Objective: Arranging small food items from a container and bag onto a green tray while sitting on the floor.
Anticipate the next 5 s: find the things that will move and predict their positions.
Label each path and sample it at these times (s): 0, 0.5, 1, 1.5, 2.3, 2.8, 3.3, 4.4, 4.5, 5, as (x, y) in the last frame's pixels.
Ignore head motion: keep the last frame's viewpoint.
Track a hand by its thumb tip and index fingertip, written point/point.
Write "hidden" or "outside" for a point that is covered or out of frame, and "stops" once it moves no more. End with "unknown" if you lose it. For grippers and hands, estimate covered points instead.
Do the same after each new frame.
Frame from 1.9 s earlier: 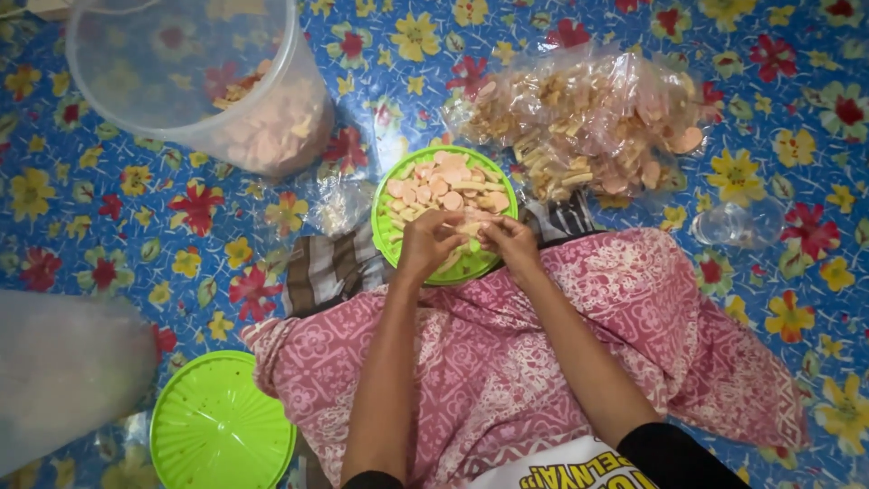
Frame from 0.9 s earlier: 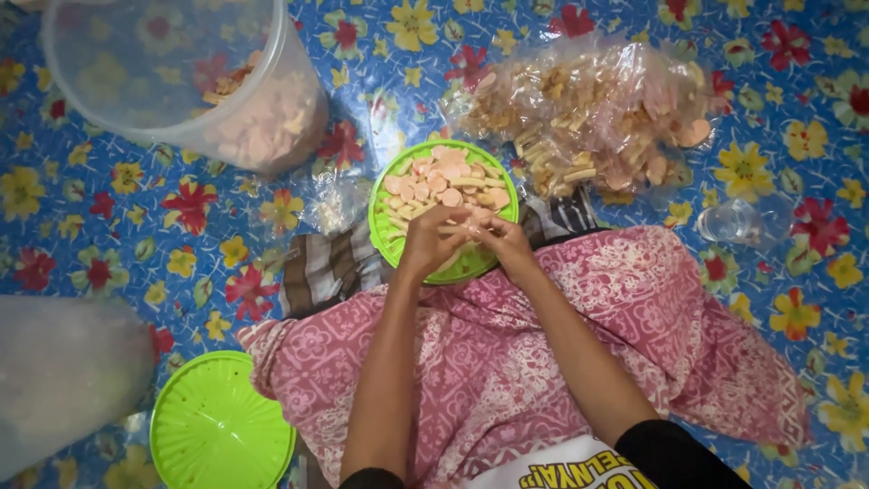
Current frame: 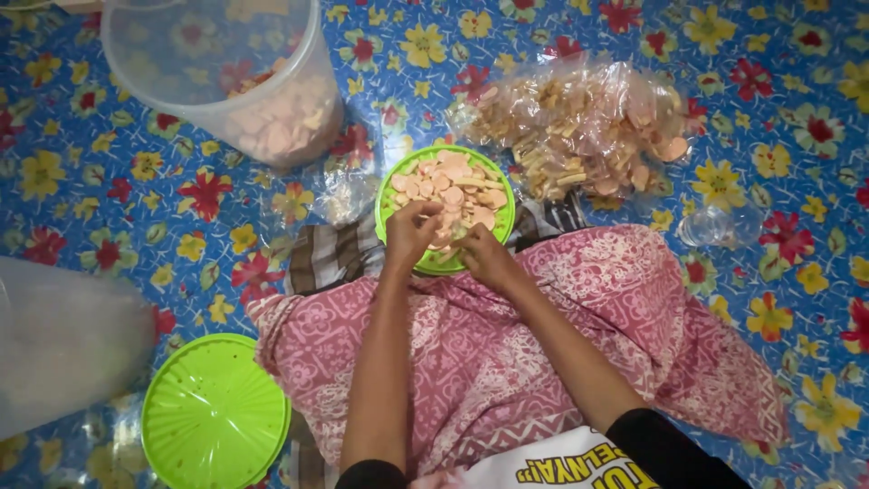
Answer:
small clear plastic snack bag: (447, 239) (450, 225) (454, 220) (457, 218) (459, 226) (462, 232) (461, 226) (470, 214) (470, 214) (441, 220)
left hand: (439, 222)/(440, 208) (437, 219)/(440, 202) (442, 220)/(449, 201) (445, 217)/(446, 195) (451, 234)/(452, 204) (459, 229)/(458, 225) (453, 218)/(454, 216) (466, 226)/(468, 200) (467, 227)/(466, 206) (439, 211)/(430, 194)
right hand: (463, 257)/(453, 248) (473, 232)/(473, 222) (477, 219)/(472, 214) (478, 217)/(472, 214) (470, 223)/(467, 215) (472, 229)/(474, 219) (461, 235)/(463, 221) (475, 209)/(482, 208) (478, 211)/(483, 204) (487, 222)/(487, 212)

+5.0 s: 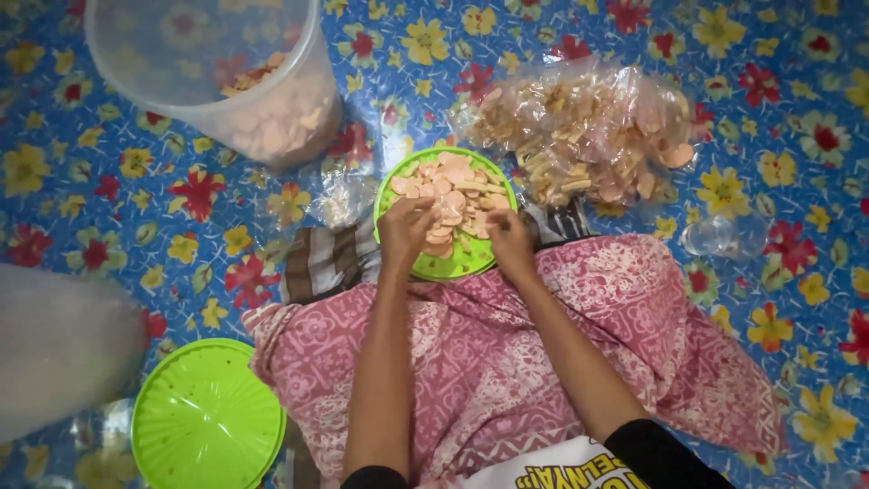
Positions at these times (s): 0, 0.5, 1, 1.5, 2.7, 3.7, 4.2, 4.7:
small clear plastic snack bag: (443, 225) (450, 226) (464, 218) (468, 216) (466, 223) (468, 215) (470, 213) (462, 229)
left hand: (441, 216)/(432, 199) (446, 226)/(442, 207) (457, 227)/(455, 207) (462, 232)/(463, 187) (464, 241)/(462, 200) (459, 212)/(457, 187) (470, 232)/(464, 196) (467, 228)/(463, 217)
right hand: (489, 228)/(489, 217) (475, 233)/(472, 224) (489, 221)/(485, 212) (481, 220)/(479, 211) (472, 235)/(478, 222) (477, 216)/(481, 210) (476, 217)/(478, 210) (465, 231)/(467, 226)

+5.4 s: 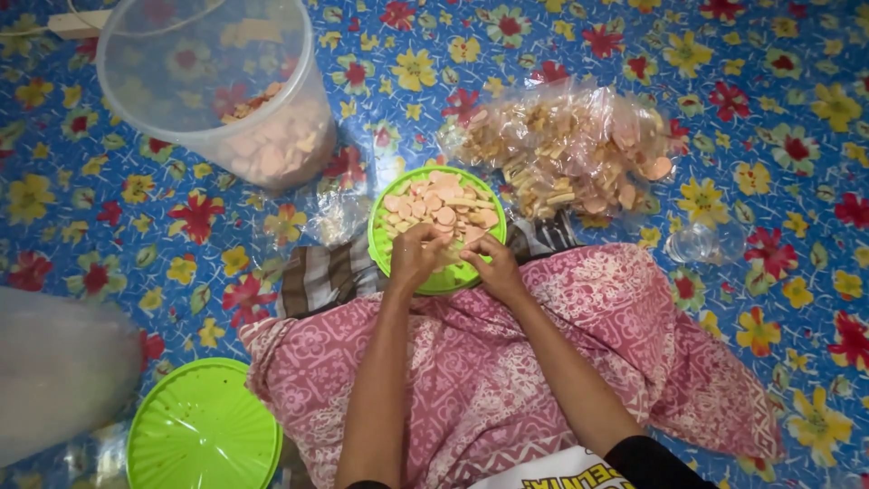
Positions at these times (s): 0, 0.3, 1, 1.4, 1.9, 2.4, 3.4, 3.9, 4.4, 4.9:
small clear plastic snack bag: (455, 250) (454, 248) (538, 209) (604, 207) (596, 218) stops
small clear plastic snack bag: hidden hidden hidden hidden hidden hidden (263, 243) (360, 213) (451, 255) (462, 257)
left hand: (449, 242)/(445, 239) (447, 236)/(441, 237) (417, 208)/(418, 199) (417, 214)/(415, 203) (384, 217)/(384, 205) (332, 232)/(331, 222) (272, 227)/(259, 228) (360, 200)/(358, 192) (441, 250)/(445, 242) (461, 254)/(456, 246)
right hand: (459, 256)/(462, 254) (460, 253)/(465, 252) (551, 209)/(545, 204) (609, 203)/(619, 175) (483, 250)/(478, 235) (480, 255)/(478, 241) (477, 245)/(475, 232) (470, 249)/(466, 238) (468, 261)/(464, 258) (468, 260)/(466, 256)

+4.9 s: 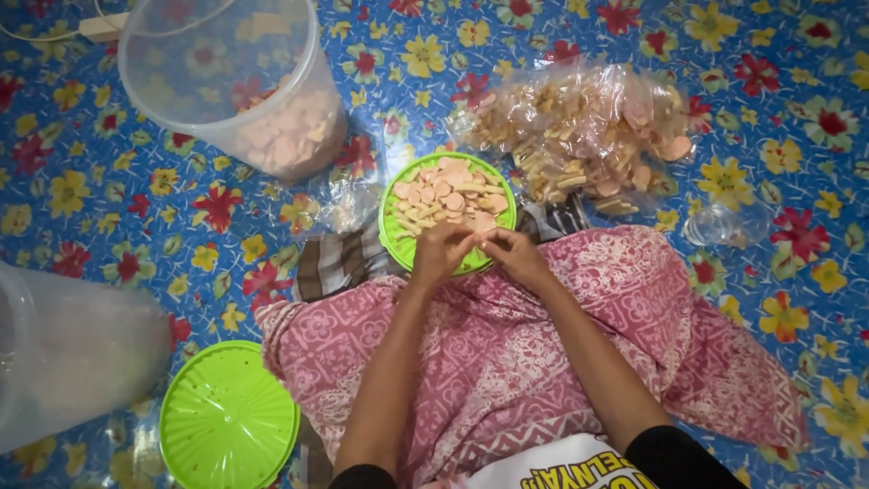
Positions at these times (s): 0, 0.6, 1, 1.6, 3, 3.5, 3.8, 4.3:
small clear plastic snack bag: (477, 243) (479, 232) (477, 232) (472, 233) (457, 219) (469, 221) (475, 226) (472, 233)
left hand: (475, 241)/(471, 233) (472, 235)/(470, 232) (472, 237)/(465, 240) (460, 228)/(465, 214) (463, 221)/(453, 205) (466, 223)/(461, 206) (468, 233)/(464, 217) (469, 248)/(466, 227)
right hand: (482, 246)/(480, 243) (486, 240)/(488, 238) (486, 243)/(484, 239) (492, 242)/(486, 240) (499, 213)/(496, 196) (488, 214)/(487, 201) (484, 227)/(482, 213) (485, 233)/(484, 221)

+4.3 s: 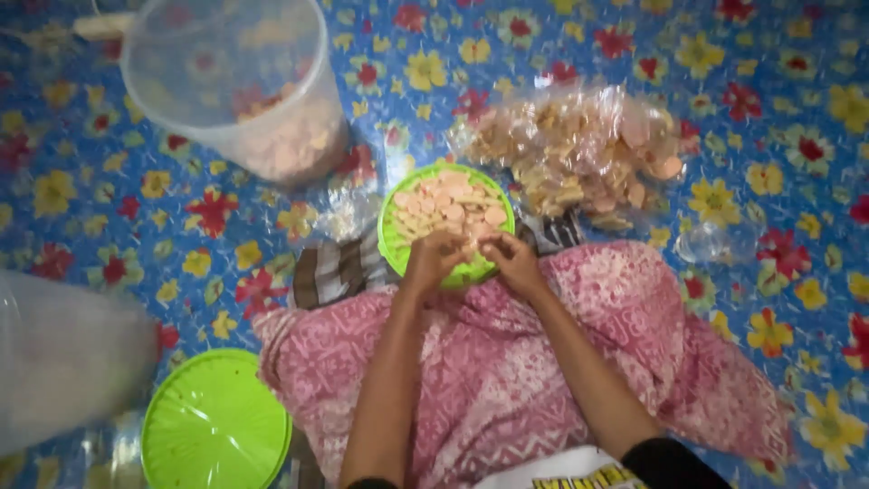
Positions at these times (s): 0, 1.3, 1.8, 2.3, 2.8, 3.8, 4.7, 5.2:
small clear plastic snack bag: (471, 249) (436, 223) (415, 206) (452, 235) (468, 245) stops
left hand: (468, 264)/(466, 243) (429, 218)/(424, 205) (408, 199)/(396, 187) (438, 229)/(435, 207) (455, 251)/(454, 230) (468, 253)/(465, 217) (470, 254)/(470, 223) (462, 249)/(473, 224)
right hand: (483, 249)/(483, 238) (480, 233)/(480, 227) (439, 230)/(439, 216) (475, 234)/(476, 225) (488, 246)/(491, 236) (482, 246)/(485, 237) (475, 245)/(478, 238) (479, 248)/(476, 242)

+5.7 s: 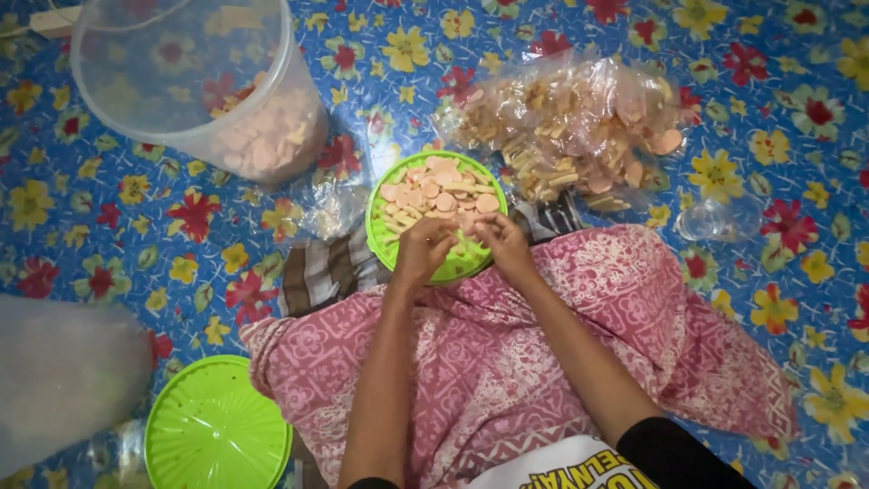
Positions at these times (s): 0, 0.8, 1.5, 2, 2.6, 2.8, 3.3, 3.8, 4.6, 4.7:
left hand: (457, 243)/(458, 225) (453, 227)/(451, 205) (451, 234)/(449, 212) (458, 248)/(450, 207) (464, 237)/(457, 211) (461, 228)/(458, 218) (459, 223)/(462, 216) (460, 225)/(463, 219) (451, 236)/(452, 234) (449, 235)/(451, 233)
right hand: (476, 226)/(473, 219) (474, 197)/(473, 187) (483, 232)/(477, 223) (476, 239)/(474, 229) (473, 234)/(475, 228) (473, 233)/(474, 229) (475, 220)/(474, 224) (467, 230)/(472, 223) (468, 246)/(471, 246) (468, 247)/(472, 247)

